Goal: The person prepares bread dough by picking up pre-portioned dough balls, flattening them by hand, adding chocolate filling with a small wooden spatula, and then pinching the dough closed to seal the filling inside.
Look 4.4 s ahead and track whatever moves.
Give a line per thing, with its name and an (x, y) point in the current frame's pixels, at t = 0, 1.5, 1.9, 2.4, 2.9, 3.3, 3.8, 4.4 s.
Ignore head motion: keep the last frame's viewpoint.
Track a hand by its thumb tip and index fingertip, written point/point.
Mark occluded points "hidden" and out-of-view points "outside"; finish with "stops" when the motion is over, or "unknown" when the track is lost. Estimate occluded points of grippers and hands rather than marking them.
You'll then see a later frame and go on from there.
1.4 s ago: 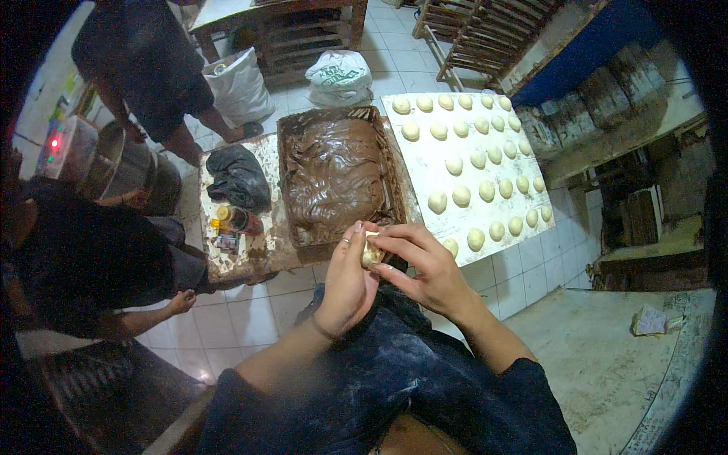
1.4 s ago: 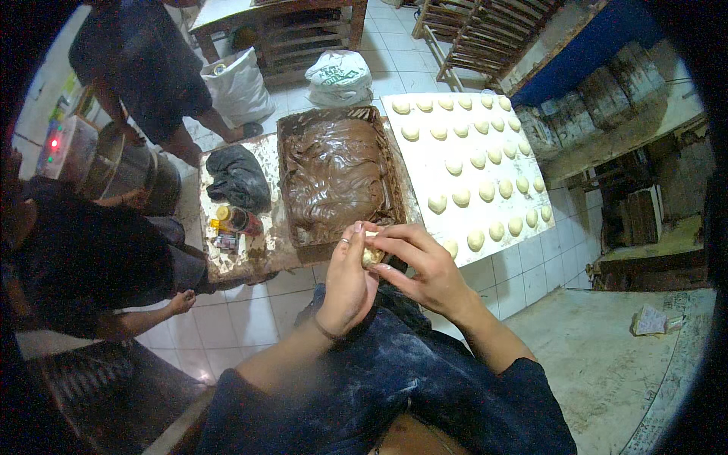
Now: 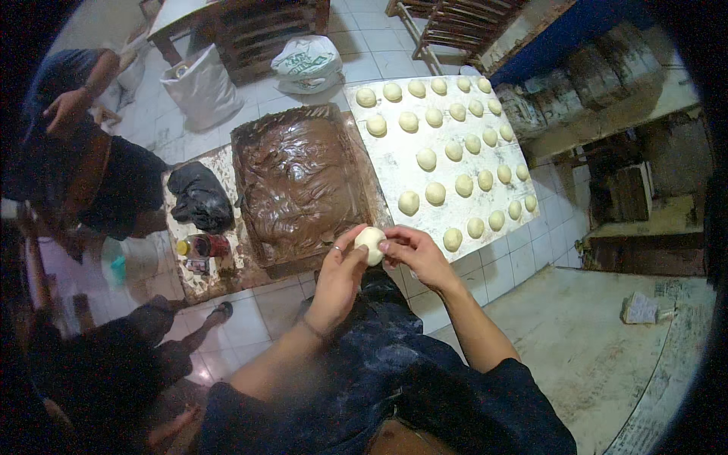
pale dough ball: (370, 245) hidden (395, 169) stops
crumpled black plastic bag: (200, 197) (200, 197) (191, 202) (174, 182) (123, 237) (153, 167) (184, 189) (184, 189)
left hand: (360, 244)/(363, 230) (335, 369)/(337, 368) (278, 355)/(277, 354) (178, 280)/(166, 268) (107, 246)/(105, 236) (143, 177)/(134, 176) (146, 255)/(147, 247) (177, 306)/(179, 305)
right hand: (378, 249)/(376, 237) (365, 140)/(376, 110) (201, 201)/(191, 181) (169, 171)/(173, 159) (137, 247)/(125, 246) (180, 178)/(183, 172) (371, 222)/(379, 229) (372, 250)/(375, 257)

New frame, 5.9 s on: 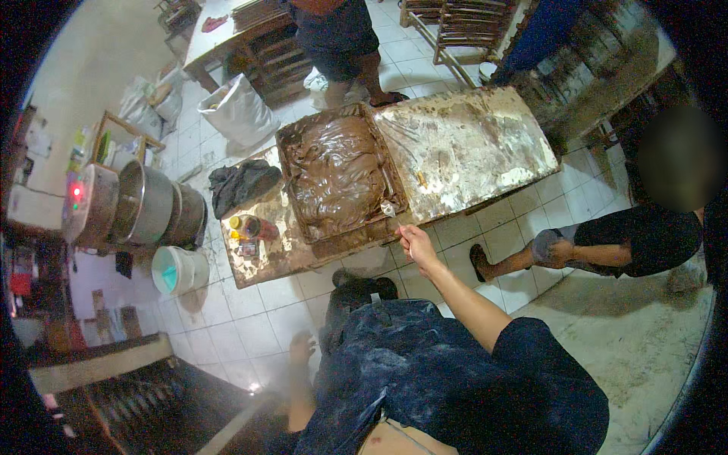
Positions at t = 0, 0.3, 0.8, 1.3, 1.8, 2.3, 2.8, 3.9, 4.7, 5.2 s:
small spatula: (394, 217) (400, 226) (401, 223) (418, 206) (407, 218) (422, 190) (394, 206) hidden (380, 211) (406, 215)
left hand: (307, 332)/(308, 331) (319, 348)/(320, 348) (314, 329)/(316, 328) (326, 340)/(326, 340) (320, 333)/(321, 332) (321, 334)/(322, 334) (314, 342)/(314, 341) (319, 295)/(319, 293) (315, 333)/(316, 333) (306, 331)/(309, 330)
right hand: (403, 226)/(397, 234) (407, 232)/(403, 242) (410, 231)/(407, 241) (424, 217)/(417, 222) (416, 227)/(411, 234) (426, 199)/(428, 198) (407, 209)/(408, 199) (89, 243)/(90, 210) (388, 229)/(382, 216) (416, 216)/(417, 209)

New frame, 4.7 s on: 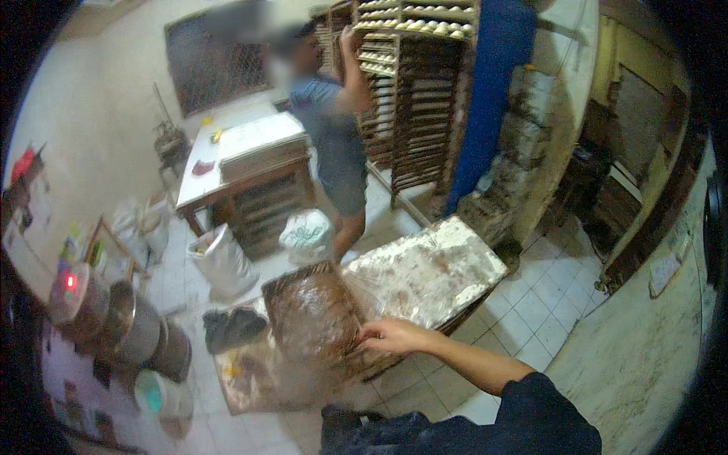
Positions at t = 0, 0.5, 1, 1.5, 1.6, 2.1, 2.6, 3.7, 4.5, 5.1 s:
small spatula: (355, 341) (377, 346) (365, 351) (382, 345) (382, 345) hidden hidden hidden (373, 343) (357, 307)
pale dough ball: hidden hidden (410, 335) (410, 335) (410, 335) (415, 327) (413, 318) (399, 346) (312, 359) (297, 367)
left hand: outside outside (257, 433)/(258, 433) (265, 425)/(268, 425) (274, 426)/(276, 427) (373, 378)/(371, 375) (409, 337)/(403, 335) (404, 360)/(396, 351) (333, 367)/(336, 364) (319, 376)/(320, 371)
right hand: (362, 351)/(357, 344) (385, 344)/(385, 339) (367, 354)/(371, 350) (412, 358)/(421, 347) (415, 358)/(424, 340) (417, 338)/(411, 337) (414, 337)/(409, 335) (412, 355)/(408, 356) (383, 342)/(382, 341) (364, 305)/(363, 304)

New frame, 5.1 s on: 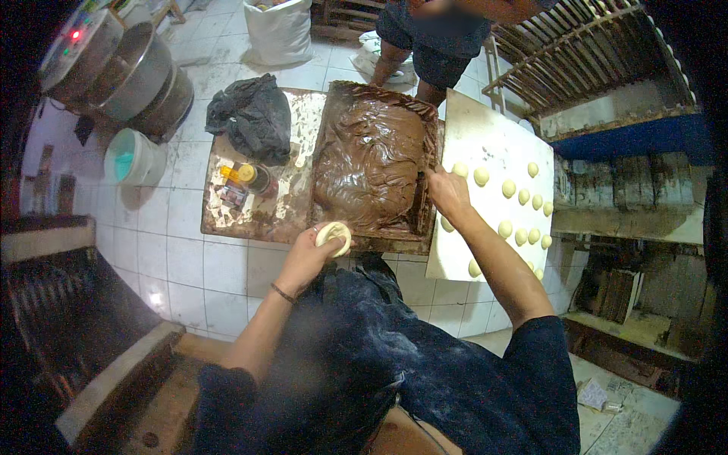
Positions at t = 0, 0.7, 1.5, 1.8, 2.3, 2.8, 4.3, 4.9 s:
small spatula: (425, 177) (432, 212) (404, 245) (421, 232) hidden hidden hidden hidden
pale dough ball: (333, 238) (336, 226) (395, 238) (379, 216) (441, 233) (471, 228) (501, 278) (511, 278)
left hand: (342, 241)/(344, 232) (342, 224)/(342, 210) (377, 203)/(396, 224) (353, 186)/(370, 201) (401, 201)/(420, 208) (402, 214)/(409, 198) (423, 262)/(432, 247) (435, 270)/(445, 253)
right hand: (435, 182)/(433, 179) (448, 211)/(443, 219) (433, 263)/(431, 248) (432, 244)/(434, 228) (417, 253)/(427, 223) (446, 247)/(450, 238) (445, 283)/(447, 262) (449, 273)/(453, 254)

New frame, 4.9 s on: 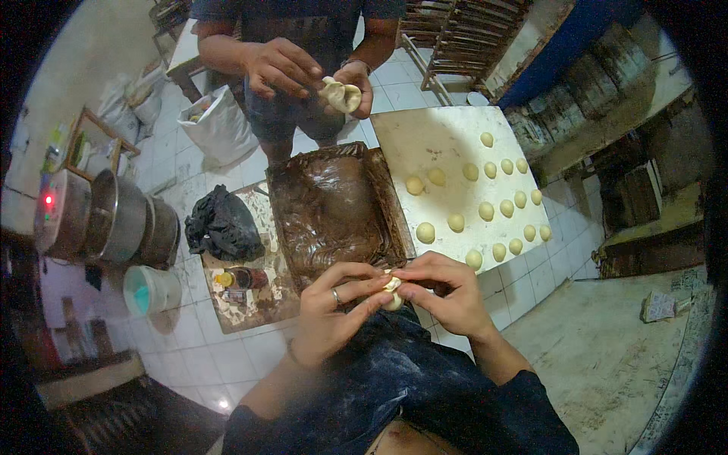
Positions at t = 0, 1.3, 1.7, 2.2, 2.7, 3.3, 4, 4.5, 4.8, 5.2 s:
pale dough ball: (391, 293) (358, 294) (357, 284) (364, 292) (366, 293) (367, 275) (341, 289) (326, 263) (342, 269) (350, 266)
left hand: (384, 297)/(385, 280) (394, 304)/(389, 273) (391, 297)/(385, 268) (389, 295)/(386, 265) (392, 304)/(391, 277) (393, 269)/(400, 247) (391, 270)/(417, 269) (339, 229)/(381, 244) (328, 234)/(371, 225) (342, 251)/(360, 249)
right hand: (401, 294)/(396, 276) (385, 294)/(375, 281) (384, 291)/(376, 279) (387, 290)/(381, 278) (389, 300)/(379, 290) (385, 296)/(391, 252) (395, 287)/(385, 256) (366, 280)/(384, 224) (381, 278)/(384, 234) (368, 285)/(365, 265)

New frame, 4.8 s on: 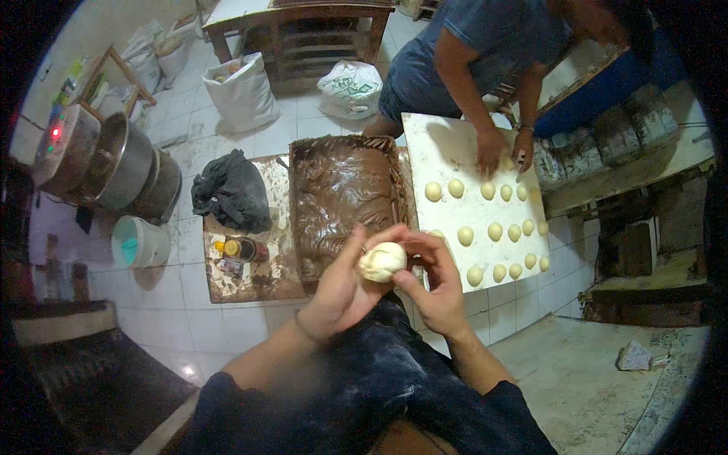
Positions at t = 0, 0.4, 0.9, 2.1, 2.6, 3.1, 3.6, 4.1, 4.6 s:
pale dough ball: (382, 262) (387, 259) (406, 275) (444, 270) (441, 272) stops
pale dough ball: (474, 274) (474, 274) (474, 274) (474, 274) (474, 274) (472, 274) (446, 279) (394, 283) (382, 292)
left hand: (354, 222)/(396, 222) (362, 242)/(380, 243) (371, 248)/(385, 257) (378, 297)/(370, 279) (338, 291)/(339, 285) (337, 282)/(337, 276) (407, 283)/(410, 270) (387, 281)/(383, 270) (375, 299)/(372, 288)
right hand: (400, 276)/(410, 233) (384, 281)/(385, 260) (395, 286)/(393, 269) (428, 275)/(441, 260) (433, 264)/(450, 249) (444, 282)/(461, 264) (452, 283)/(440, 266) (397, 289)/(393, 282) (385, 299)/(384, 290)

